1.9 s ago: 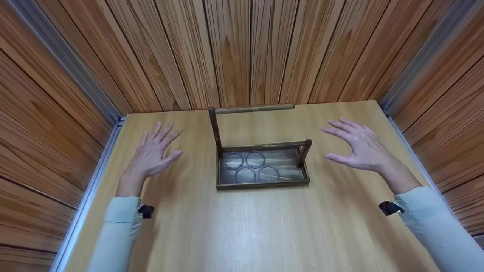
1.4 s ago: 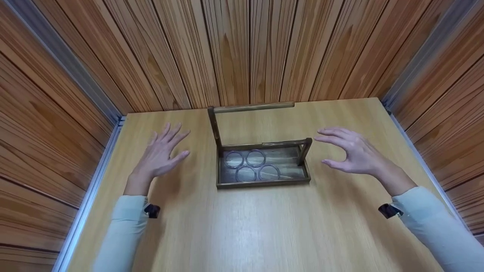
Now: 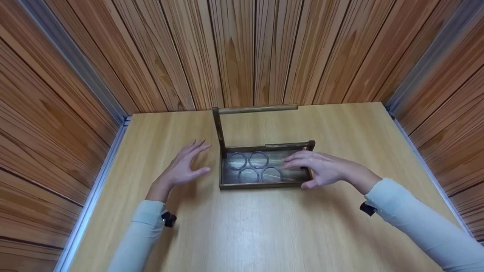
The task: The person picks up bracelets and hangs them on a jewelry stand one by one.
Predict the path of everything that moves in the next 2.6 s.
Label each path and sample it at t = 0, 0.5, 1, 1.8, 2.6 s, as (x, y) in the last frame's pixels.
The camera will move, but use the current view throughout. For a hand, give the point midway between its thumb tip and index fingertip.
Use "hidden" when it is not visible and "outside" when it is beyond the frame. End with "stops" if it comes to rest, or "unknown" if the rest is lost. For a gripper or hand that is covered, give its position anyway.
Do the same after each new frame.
left hand: (214, 157) (219, 164) (223, 169) (226, 172) (226, 173)
right hand: (296, 177) (290, 177) (283, 175) (277, 174) (274, 177)

